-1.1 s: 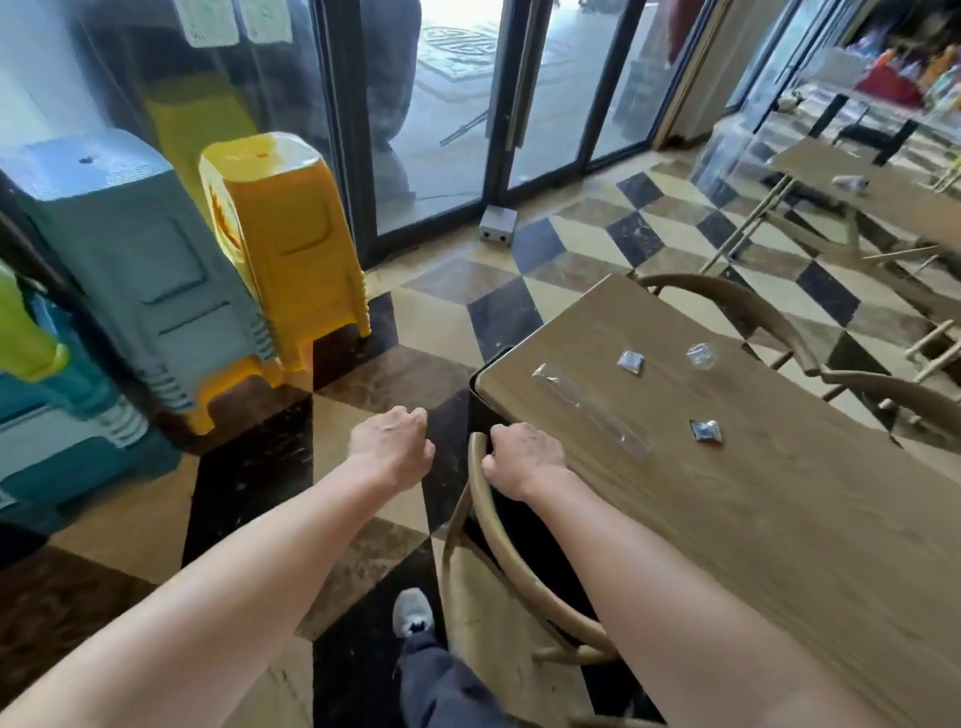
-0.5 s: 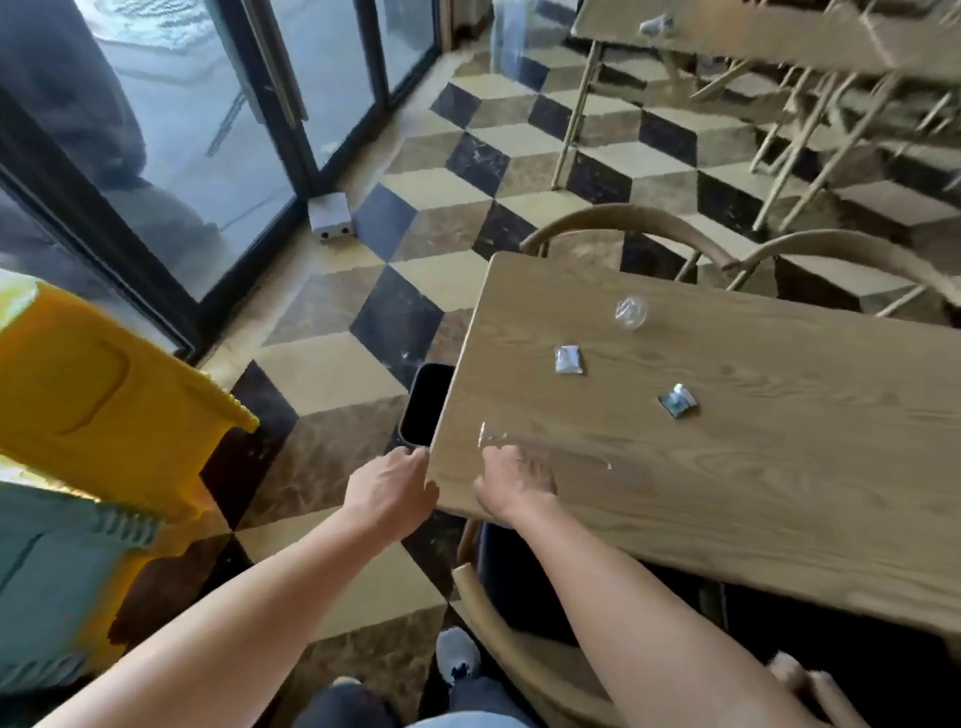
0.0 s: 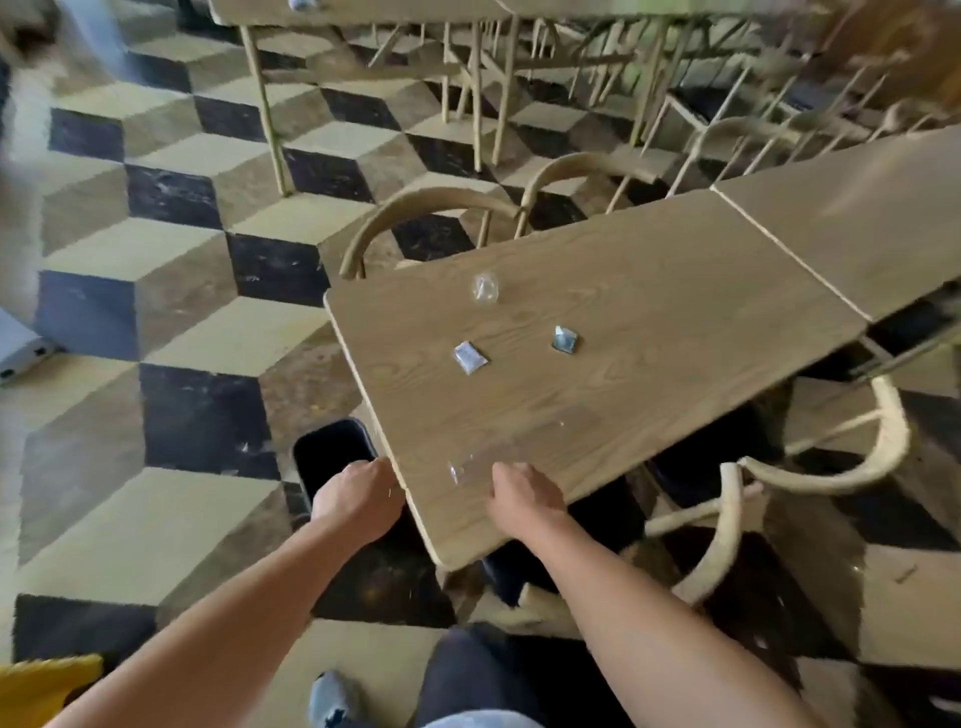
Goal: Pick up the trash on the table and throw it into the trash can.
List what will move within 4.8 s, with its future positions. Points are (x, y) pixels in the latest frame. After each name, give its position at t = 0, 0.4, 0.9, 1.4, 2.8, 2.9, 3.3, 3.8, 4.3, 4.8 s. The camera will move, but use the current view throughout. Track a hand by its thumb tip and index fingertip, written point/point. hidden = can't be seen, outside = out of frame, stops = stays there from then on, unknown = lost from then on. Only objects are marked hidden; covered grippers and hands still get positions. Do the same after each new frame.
long clear plastic sleeve: (514, 447) (514, 447) (514, 447) (523, 443) (318, 451) (327, 467) (351, 482) hidden hidden hidden
small white sachet: (470, 357) (470, 357) (470, 357) (478, 362) (280, 435) (294, 447) (330, 467) hidden hidden hidden
left hand: (395, 477)/(385, 483) (416, 445)/(408, 442) (452, 387)/(448, 380) (474, 357)/(494, 346) (275, 432)/(279, 413) (291, 444)/(291, 429) (323, 462)/(322, 454) (300, 444)/(301, 442) (282, 400)/(284, 394) (353, 354)/(360, 347)
right hand: (494, 492)/(498, 487) (506, 496)/(515, 495) (510, 429)/(546, 427) (505, 419)/(556, 439) (296, 449)/(316, 441) (308, 457)/(327, 453) (335, 479)/(349, 474) (337, 458)/(346, 458) (298, 410)/(313, 410) (391, 386)/(405, 388)

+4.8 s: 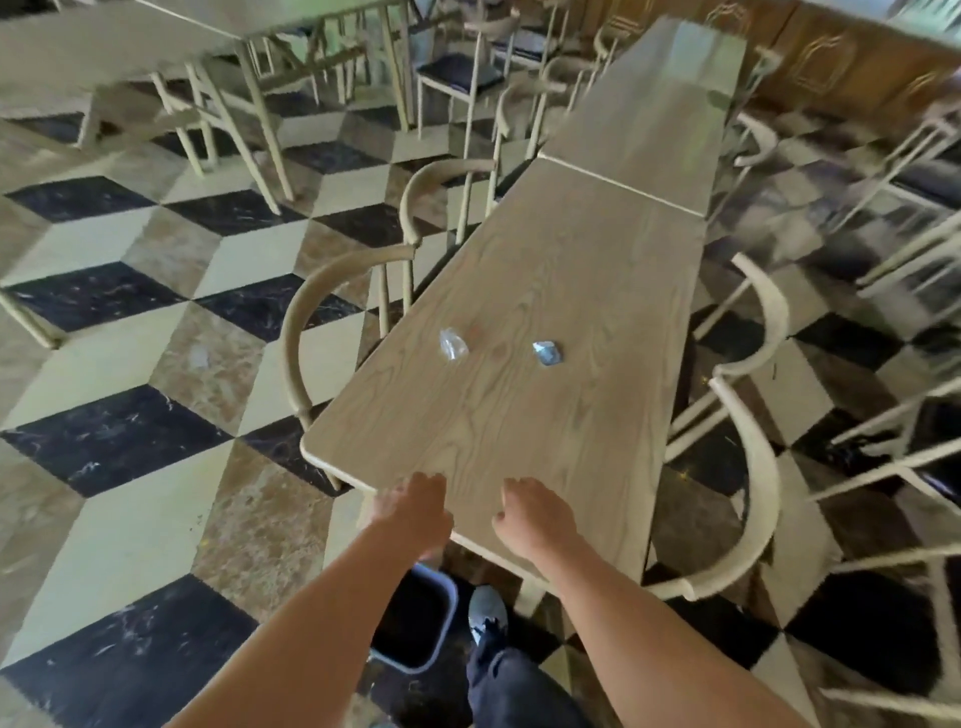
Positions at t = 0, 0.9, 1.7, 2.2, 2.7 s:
crumpled clear wrapper: (452, 345) (455, 343) (439, 377) (394, 474) (335, 604)
blue and silver foil packet: (548, 353) (545, 349) (515, 395) (420, 499) (385, 571)
left hand: (447, 503)/(437, 490) (469, 349)/(462, 336) (439, 370)/(438, 358) (358, 520)/(352, 503) (330, 606)/(321, 587)
right hand: (502, 506)/(508, 497) (547, 355)/(551, 342) (521, 396)/(521, 385) (426, 503)/(425, 491) (384, 584)/(385, 561)

